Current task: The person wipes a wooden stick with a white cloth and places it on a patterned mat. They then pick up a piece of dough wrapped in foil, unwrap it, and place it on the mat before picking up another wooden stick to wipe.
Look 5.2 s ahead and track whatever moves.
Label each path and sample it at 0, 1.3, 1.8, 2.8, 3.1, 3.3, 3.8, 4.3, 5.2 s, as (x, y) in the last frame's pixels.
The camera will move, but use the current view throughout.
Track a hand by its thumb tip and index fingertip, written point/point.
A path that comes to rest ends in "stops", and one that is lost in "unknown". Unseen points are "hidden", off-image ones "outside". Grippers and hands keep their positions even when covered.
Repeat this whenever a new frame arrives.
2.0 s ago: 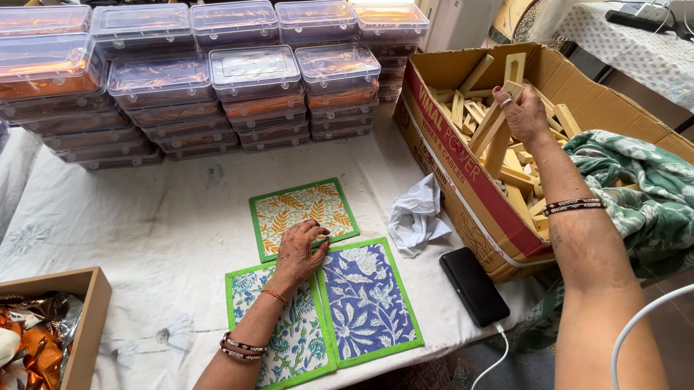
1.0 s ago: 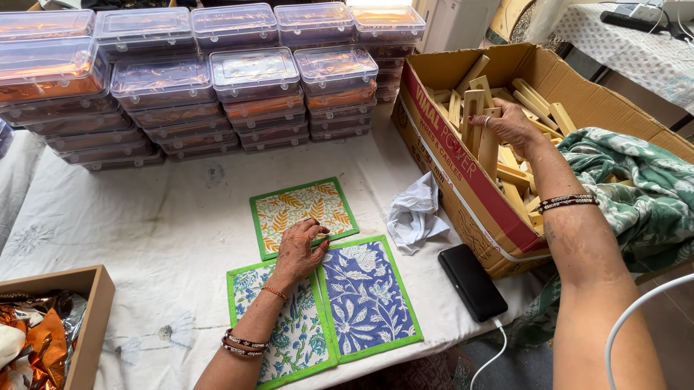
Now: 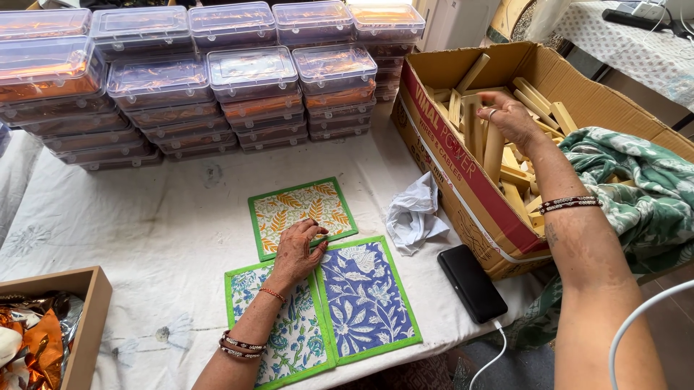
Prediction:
white cloth: (414, 213) (414, 213) (414, 213) (414, 213) (415, 210) (418, 210) (279, 231) (334, 206) (288, 235)
slotted wooden stick: (493, 146) hidden (492, 92) (309, 239) (305, 240) (303, 238) (304, 237) (304, 236) (317, 221)
slotted wooden stick: (473, 125) hidden (472, 76) (287, 242) (283, 247) (282, 244) (259, 246) (267, 246) (253, 241)
left hand: (326, 243)/(325, 235) (326, 243)/(326, 234) (325, 243)/(324, 232) (298, 220)/(294, 218) (321, 248)/(308, 222) (319, 245)/(306, 223) (308, 238)/(301, 218) (312, 233)/(305, 229) (300, 236)/(295, 225)
right hand: (480, 112)/(478, 95) (456, 146)/(461, 146) (497, 96)/(496, 77) (317, 211)/(322, 195) (390, 207)/(403, 194) (399, 206)/(398, 193) (297, 234)/(291, 218) (348, 210)/(342, 190) (305, 237)/(297, 223)

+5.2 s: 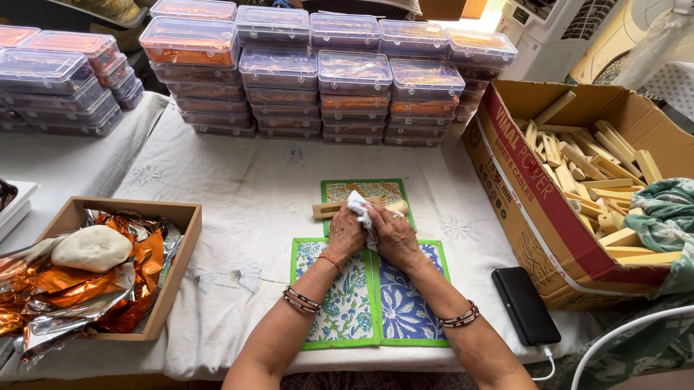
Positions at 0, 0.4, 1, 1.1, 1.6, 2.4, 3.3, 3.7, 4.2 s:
white cloth: (362, 212) (409, 201) (410, 195) (398, 191) (420, 187) (423, 193) (401, 212) (413, 194) (361, 201)
slotted wooden stick: (385, 209) (380, 217) (375, 200) (370, 192) (400, 218) (406, 213) (372, 194) (384, 215) (392, 200)
left hand: (367, 219)/(364, 209) (374, 229)/(367, 215) (377, 217)/(363, 209) (374, 203)/(366, 204) (394, 220)/(395, 230) (395, 226)/(397, 213) (346, 189)/(335, 176) (377, 212)/(367, 206) (364, 202)/(368, 203)
right hand: (373, 220)/(370, 204) (418, 213)/(413, 197) (418, 203)/(414, 189) (409, 201)/(412, 185) (418, 189)/(416, 183) (433, 187)/(422, 181) (388, 217)/(383, 193) (402, 194)/(405, 187) (363, 208)/(377, 190)

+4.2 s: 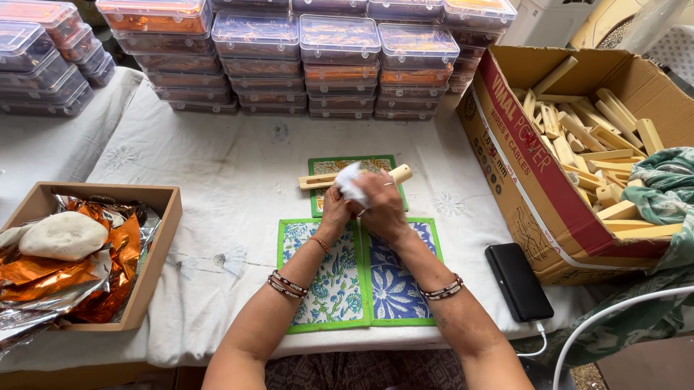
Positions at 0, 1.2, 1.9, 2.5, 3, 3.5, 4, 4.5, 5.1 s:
white cloth: (351, 183) (369, 173) (398, 187) (412, 168) (384, 177) (378, 180) (393, 165) (416, 170) (398, 173)
slotted wooden stick: (385, 181) (382, 167) (382, 172) (400, 184) (368, 159) (356, 186) (363, 176) (380, 182) (400, 165)
left hand: (355, 184)/(360, 184) (356, 178)/(363, 184) (365, 183)/(370, 179) (390, 198)/(390, 189) (373, 187)/(359, 162) (367, 182)/(350, 183) (353, 174)/(349, 185) (357, 177)/(364, 184) (383, 197)/(385, 182)
right hand: (353, 190)/(368, 172) (376, 182)/(388, 167) (413, 164)/(402, 163) (422, 158)/(410, 160) (369, 183)/(377, 170) (385, 190)/(376, 171) (390, 168)/(397, 161) (412, 161)/(418, 164) (397, 166)/(392, 164)

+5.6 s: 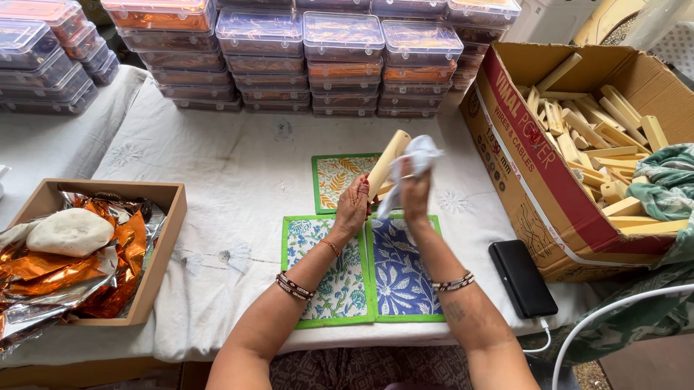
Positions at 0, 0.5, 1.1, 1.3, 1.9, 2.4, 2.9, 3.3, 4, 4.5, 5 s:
white cloth: (413, 163) (443, 162) (381, 175) (427, 163) (410, 173) (375, 177) (428, 162) (379, 180) (381, 184) (373, 184) (387, 174)
slotted wooden stick: (386, 165) (408, 187) (396, 177) (390, 187) (346, 168) stops
slotted wooden stick: (380, 192) (380, 192) (380, 192) (380, 192) (358, 202) (354, 187) (388, 194) (360, 168) (379, 166) (353, 187) (357, 194)
left hand: (367, 180)/(372, 174) (396, 206)/(396, 192) (369, 184)/(373, 192) (368, 185)/(376, 189) (363, 190)/(350, 174) (363, 187)/(353, 188) (385, 196)/(381, 198) (364, 182)/(361, 163) (372, 193)/(374, 169) (362, 181)/(357, 178) (359, 180)/(361, 192)
right hand: (408, 160)/(414, 152) (433, 153)/(432, 152) (373, 170)/(390, 168) (422, 153)/(428, 158) (405, 162)/(411, 168) (369, 178)/(383, 167) (425, 157)/(429, 156) (370, 175)/(379, 162) (374, 177)/(370, 175) (377, 187)/(372, 175) (378, 176)/(387, 161)

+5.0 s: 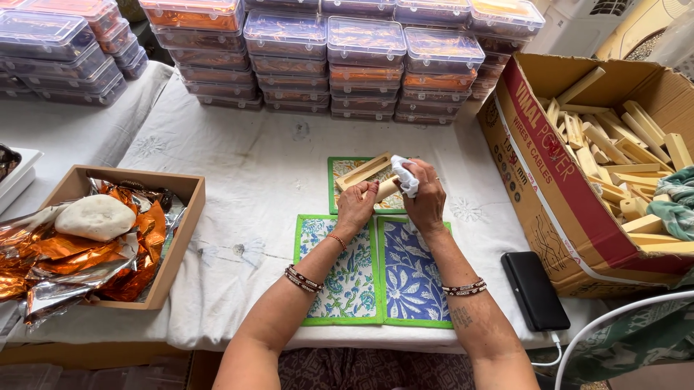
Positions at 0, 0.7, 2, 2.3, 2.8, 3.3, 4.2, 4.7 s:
white cloth: (406, 177) (433, 185) (401, 180) (395, 187) (388, 184) (441, 171) (419, 180) (432, 180)
slotted wooden stick: (364, 170) (364, 170) (364, 170) (364, 170) (364, 170) (364, 170) (364, 170) (386, 178)
slotted wooden stick: (385, 188) (400, 175) (392, 155) (383, 182) (397, 189) (403, 183) (381, 182) (390, 186)
left hand: (377, 181)/(378, 193) (375, 180)/(383, 186) (378, 180)/(381, 163) (362, 171)/(363, 169) (372, 180)/(377, 176) (375, 179)/(378, 169) (367, 190)/(354, 172) (372, 199)/(376, 184)
right hand: (397, 178)/(406, 164) (459, 164)/(438, 166) (389, 181)/(392, 177) (394, 195)/(391, 177) (380, 192)/(389, 173) (441, 164)/(438, 172) (413, 181)/(425, 175) (421, 182)/(440, 159)

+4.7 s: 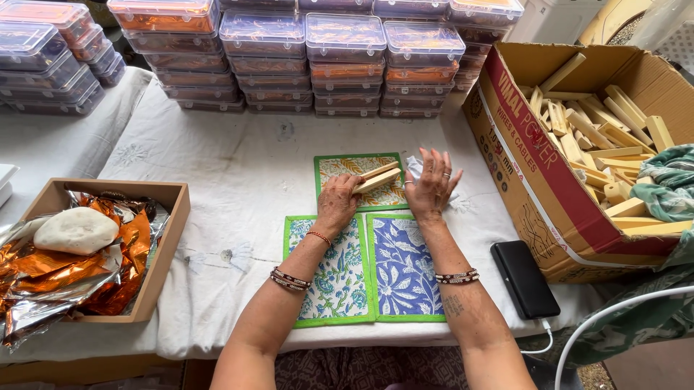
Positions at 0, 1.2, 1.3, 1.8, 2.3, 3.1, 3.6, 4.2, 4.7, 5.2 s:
white cloth: (419, 173) (436, 191) stops
slotted wooden stick: (371, 174) (350, 179) (358, 176) (362, 174) (361, 175) (371, 196) (370, 188) (370, 180) (371, 183) (369, 187)
slotted wooden stick: (374, 182) (367, 179) (365, 184) (361, 183) (360, 184) (371, 191) (369, 183) stops
left hand: (359, 195)/(363, 180) (349, 176)/(348, 165) (346, 167)/(345, 162) (339, 162)/(343, 165) (330, 162)/(345, 162) (370, 204)/(369, 184) (364, 192)/(360, 172) stops
right hand: (408, 176)/(425, 152) (384, 178)/(388, 176) (376, 185)/(381, 179) (371, 199)/(375, 179) (379, 185)/(379, 182) (375, 200)/(373, 181) (379, 195)/(370, 175) (385, 186)/(373, 170) (385, 189)/(374, 171) (388, 191)/(372, 173)

